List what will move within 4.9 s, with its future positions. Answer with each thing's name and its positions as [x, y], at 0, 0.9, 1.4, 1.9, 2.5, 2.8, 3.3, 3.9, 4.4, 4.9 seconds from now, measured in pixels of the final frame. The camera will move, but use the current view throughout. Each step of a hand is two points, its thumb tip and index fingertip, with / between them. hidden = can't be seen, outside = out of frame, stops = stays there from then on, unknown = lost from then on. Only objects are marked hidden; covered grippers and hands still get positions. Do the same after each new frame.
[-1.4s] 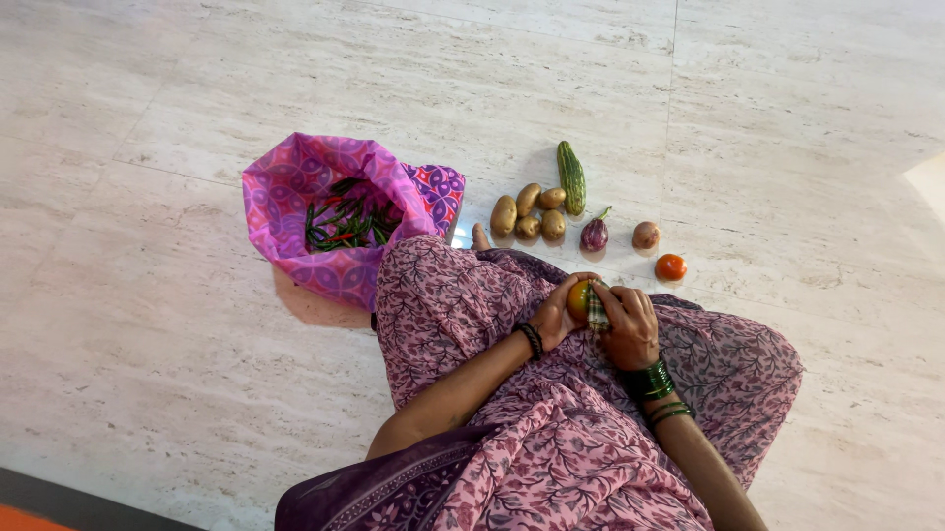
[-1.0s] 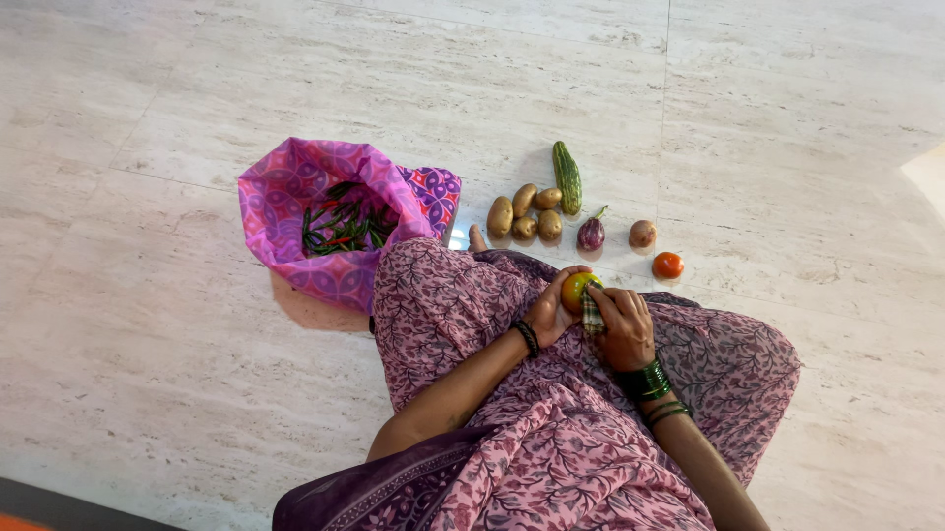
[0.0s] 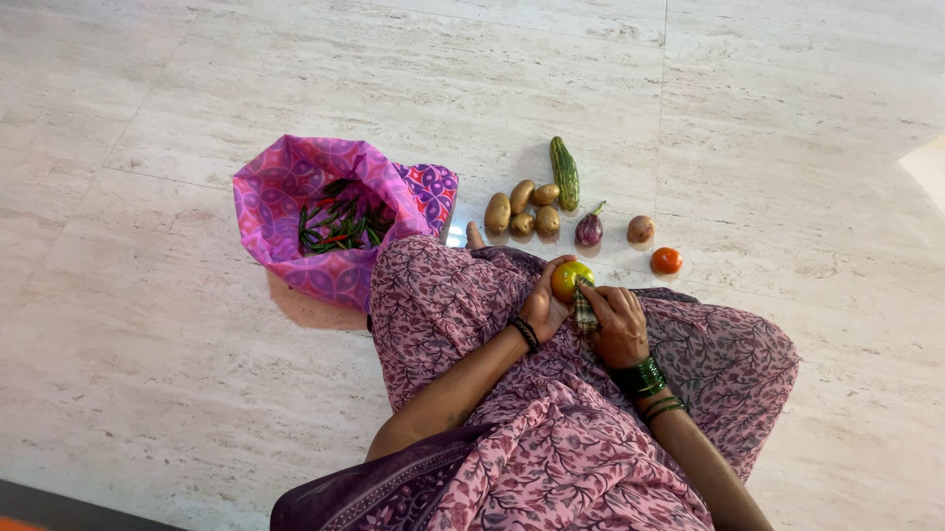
green and red tomato: [571, 282] [578, 286] [569, 277] [573, 281] [574, 282] [571, 278] [573, 285] [582, 270] [649, 249] [657, 263]
small checkered cloth: [585, 308] [591, 308] [582, 310] [583, 308] [583, 309] [583, 310] [594, 311] [624, 292] [594, 320] [602, 329]
left hand: [562, 269]/[573, 259] [566, 272]/[583, 265] [556, 265]/[568, 254] [561, 269]/[574, 260] [563, 271]/[576, 260] [557, 268]/[569, 257] [556, 266]/[575, 261] [564, 259]/[581, 250] [648, 244]/[662, 253] [644, 291]/[673, 286]
right hand: [591, 318]/[585, 285] [603, 318]/[590, 281] [587, 316]/[582, 285] [588, 318]/[585, 282] [591, 316]/[585, 283] [589, 314]/[584, 285] [601, 312]/[593, 279] [622, 297]/[622, 274] [601, 322]/[593, 302] [597, 322]/[597, 308]

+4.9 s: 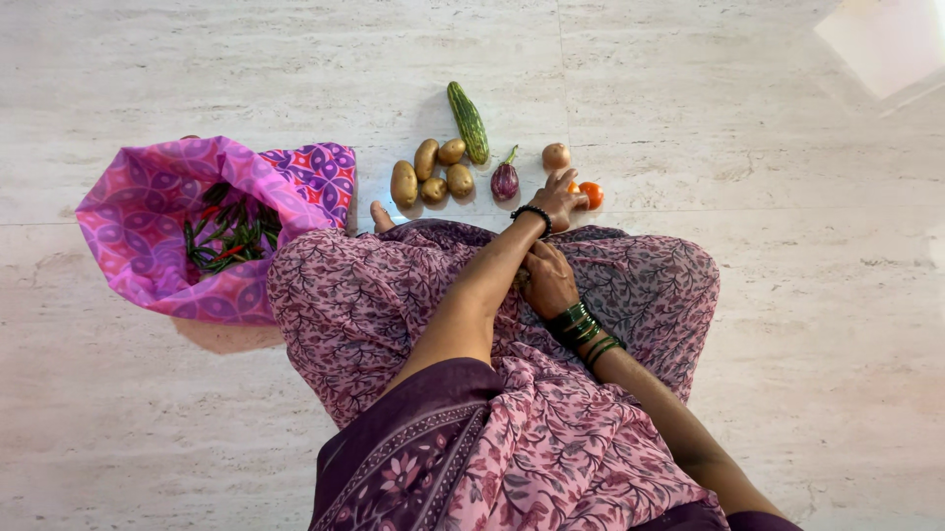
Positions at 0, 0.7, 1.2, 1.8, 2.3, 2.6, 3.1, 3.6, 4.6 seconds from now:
green and red tomato: [569, 193] [551, 205] stops
small checkered cloth: [524, 276] [517, 267] [521, 271] [524, 276] [529, 262] [533, 254] [521, 258] [520, 263] [514, 256]
onion: [555, 156] [555, 156] [555, 156] [542, 130] [508, 151] stops
left hand: [562, 218]/[589, 206] [542, 205]/[563, 185] [545, 194]/[561, 180] [538, 171]/[550, 141] [437, 127]/[466, 113] [249, 213]/[263, 187] [307, 202]/[301, 189] [325, 191]/[323, 186] [132, 232]/[122, 210]
right hand: [518, 270]/[515, 256] [527, 268]/[511, 249] [533, 273]/[515, 254] [540, 277]/[518, 257] [528, 266]/[518, 245] [530, 258]/[522, 238] [522, 261]/[509, 241] [520, 265]/[509, 248] [512, 259]/[504, 242]

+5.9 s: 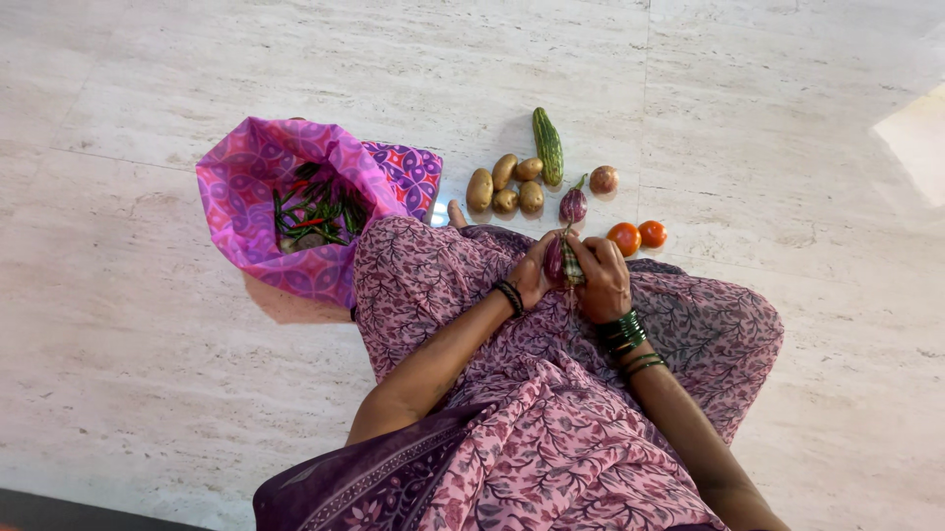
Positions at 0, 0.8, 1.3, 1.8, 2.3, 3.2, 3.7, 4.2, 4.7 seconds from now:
small checkered cloth: [571, 265] [571, 273] [578, 274] [571, 278] [558, 286] [603, 262] [572, 280] [559, 290] [565, 283]
right hand: [579, 269]/[572, 234] [583, 272]/[573, 243] [585, 269]/[575, 242] [583, 274]/[568, 248] [567, 281]/[554, 256] [606, 267]/[603, 234] [580, 282]/[569, 250] [568, 293]/[554, 262] [572, 282]/[561, 256]

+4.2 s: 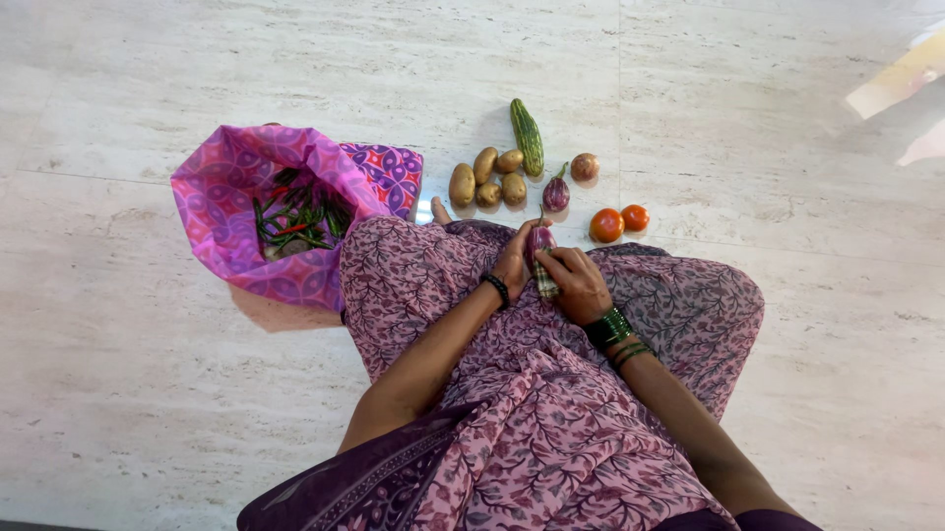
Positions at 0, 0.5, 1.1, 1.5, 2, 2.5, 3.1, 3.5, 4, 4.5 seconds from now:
small checkered cloth: [545, 279] [551, 271] [549, 275] [576, 252] [552, 256] [548, 255] [549, 247] [568, 236] [565, 238] [554, 243]
small purple eggplant: [539, 246] [536, 250] [531, 246] [544, 258] [538, 249] [539, 223] [537, 224] [548, 239] [546, 244] [541, 232]
left hand: [532, 226]/[550, 221] [534, 229]/[551, 226] [527, 226]/[542, 219] [536, 236]/[554, 233] [539, 229]/[553, 220] [531, 203]/[547, 198] [528, 204]/[542, 202] [547, 216]/[564, 216] [543, 221]/[562, 223] [534, 214]/[551, 210]
right hand: [555, 281]/[538, 250] [557, 270]/[546, 244] [561, 266]/[545, 243] [563, 261]/[572, 229] [561, 246]/[550, 226] [556, 247]/[544, 227] [552, 246]/[546, 226] [567, 238]/[565, 211] [573, 244]/[565, 214] [562, 250]/[554, 223]

